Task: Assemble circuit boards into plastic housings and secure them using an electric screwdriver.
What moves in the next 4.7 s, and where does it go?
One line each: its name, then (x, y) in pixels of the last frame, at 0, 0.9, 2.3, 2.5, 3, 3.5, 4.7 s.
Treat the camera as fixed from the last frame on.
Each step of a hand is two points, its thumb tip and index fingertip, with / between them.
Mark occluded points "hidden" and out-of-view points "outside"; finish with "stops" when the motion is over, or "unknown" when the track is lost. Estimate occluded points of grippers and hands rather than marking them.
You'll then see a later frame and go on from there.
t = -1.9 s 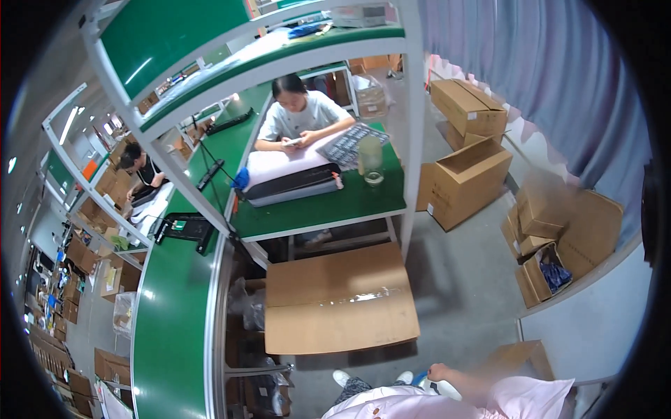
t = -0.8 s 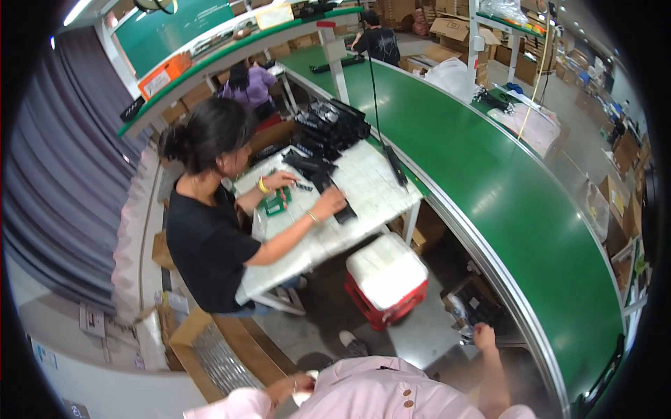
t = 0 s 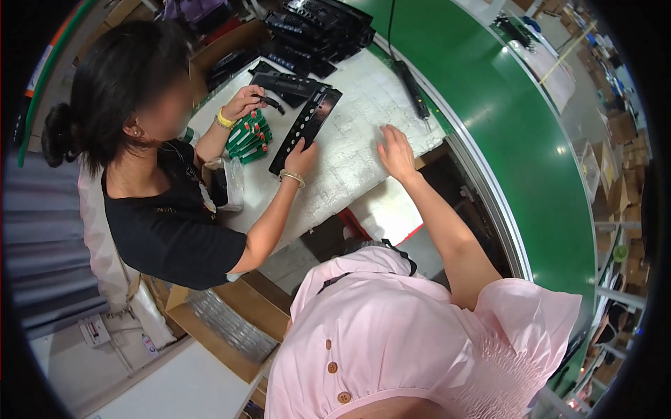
black utility knife: hidden hidden outside outside outside outside (359, 84)
left hand: (303, 164)/(299, 155) (43, 277)/(29, 253) unknown
right hand: (382, 142)/(383, 128) (375, 146)/(376, 131) (379, 149)/(381, 135) (381, 149)/(382, 135) (380, 149)/(382, 134) (379, 149)/(381, 134) (367, 100)/(338, 77)

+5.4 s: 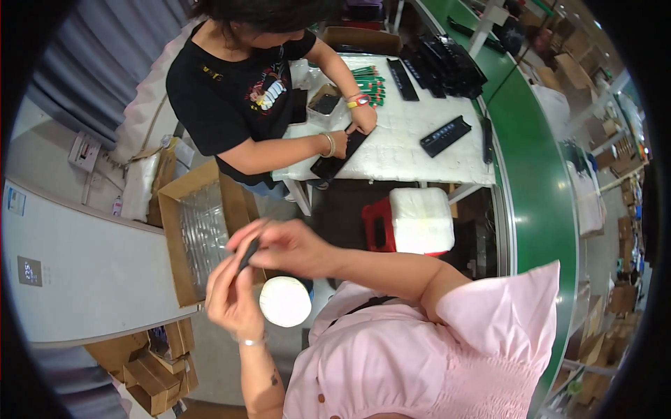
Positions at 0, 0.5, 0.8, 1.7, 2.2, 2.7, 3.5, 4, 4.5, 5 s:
large taped cardboard box: hidden (362, 400) (362, 400) (362, 400) (362, 400) (373, 394) (365, 383) (375, 390) (388, 393) (384, 397)
black utility knife: (248, 253) (231, 374) (293, 385) (302, 405) (299, 406) (296, 408) (275, 388) (318, 395) (370, 398) (415, 395)
left hand: (244, 266)/(237, 255) (260, 370)/(255, 365) (368, 382)/(367, 380) (366, 361)/(365, 358) (374, 364)/(374, 360) (461, 369)/(469, 365) (442, 359)/(442, 354) (416, 372)/(416, 371) (413, 379)/(414, 377) (415, 385)/(417, 381)
right hand: (255, 262)/(237, 252) (237, 375)/(235, 377) (292, 386)/(295, 383) (302, 407)/(300, 403) (298, 393)/(297, 388) (295, 406)/(298, 402) (274, 392)/(276, 389) (412, 408)/(405, 407) (420, 393)/(416, 395) (410, 396)/(408, 397)

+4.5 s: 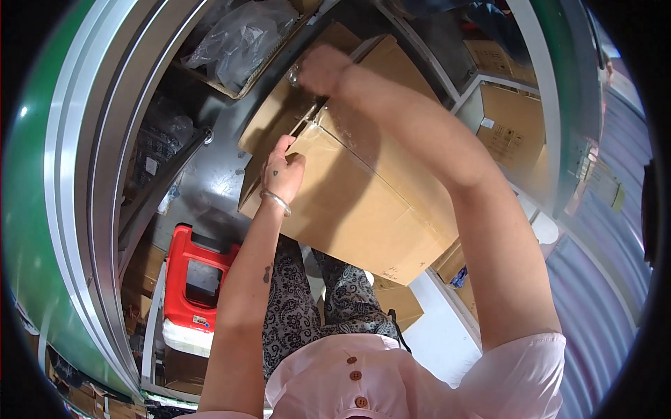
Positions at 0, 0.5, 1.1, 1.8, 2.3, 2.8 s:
large taped cardboard box: (356, 168) (371, 169) (390, 182) (431, 208) (405, 201) (365, 187)
black utility knife: (386, 184) (324, 127) (440, 214) (452, 236) (460, 239) (467, 241)
left hand: (299, 157)/(292, 143) (304, 140)/(292, 131) (325, 140)/(302, 153) (329, 153)/(316, 176) (320, 154)/(317, 172) (237, 152)/(242, 160)
right hand: (308, 83)/(317, 82) (335, 144)/(339, 137) (443, 222)/(441, 215) (455, 244)/(454, 238) (445, 242)/(444, 237) (467, 244)/(464, 241)

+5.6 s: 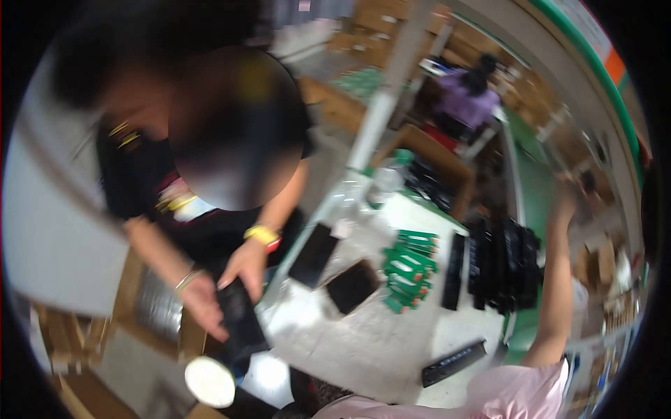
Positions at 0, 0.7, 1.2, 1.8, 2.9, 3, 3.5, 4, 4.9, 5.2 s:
right hand: (560, 179)/(558, 182) outside outside outside outside outside outside unknown

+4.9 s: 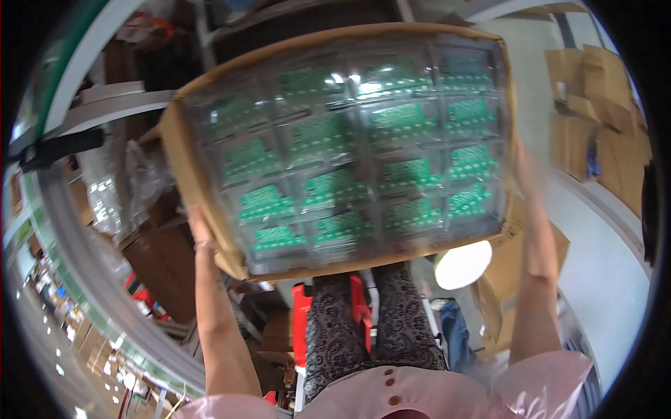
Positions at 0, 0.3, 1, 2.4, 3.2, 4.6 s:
large taped cardboard box: (344, 155) (359, 153) (480, 268) stops
clear plastic tray: (351, 155) (351, 155) (347, 127) (491, 223) (530, 283) (523, 280)
left hand: (182, 210)/(187, 205) (203, 194)/(192, 189) (282, 177)/(286, 171) (466, 225)/(449, 211) (567, 289)/(571, 283) (550, 273)/(550, 269)
right hand: (514, 142)/(510, 136) (517, 154)/(516, 152) (440, 141)/(439, 138) (380, 359)/(378, 355) (362, 346)/(357, 340) (397, 383)/(396, 379)

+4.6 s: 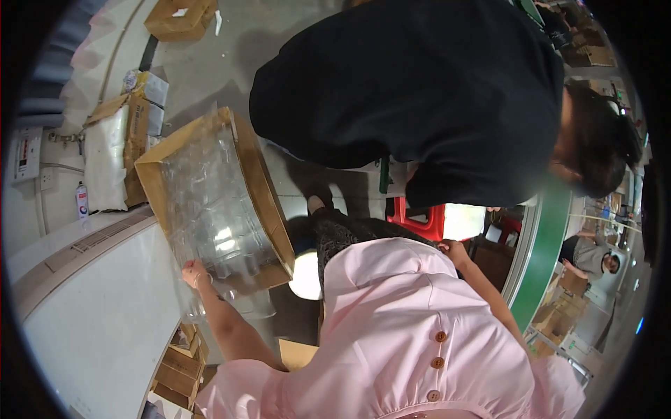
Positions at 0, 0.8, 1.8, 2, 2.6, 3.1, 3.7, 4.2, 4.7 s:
clear plastic tray: (215, 215) (221, 209) (231, 201) (227, 203) (220, 211) (220, 211) (220, 211) (220, 211) hidden
green circuit board: hidden hidden hidden hidden hidden hidden (402, 343) (373, 348) (373, 354)
green circuit board: hidden hidden hidden hidden hidden hidden (377, 347) (377, 347) (356, 359)
left hand: (198, 263)/(196, 262) (222, 255)/(222, 255) (237, 248)/(233, 244) (231, 245)/(227, 243) (296, 255)/(281, 253) (383, 292)/(373, 286) (431, 316)/(429, 314) (378, 340)/(375, 344) (380, 350)/(376, 353)
right hand: (443, 245)/(440, 243) (381, 239)/(378, 237) (282, 201)/(282, 197) (270, 208)/(270, 205) (304, 233)/(304, 230) (437, 229)/(435, 224) (375, 299)/(374, 295) (353, 349)/(352, 351) (353, 358)/(353, 359)

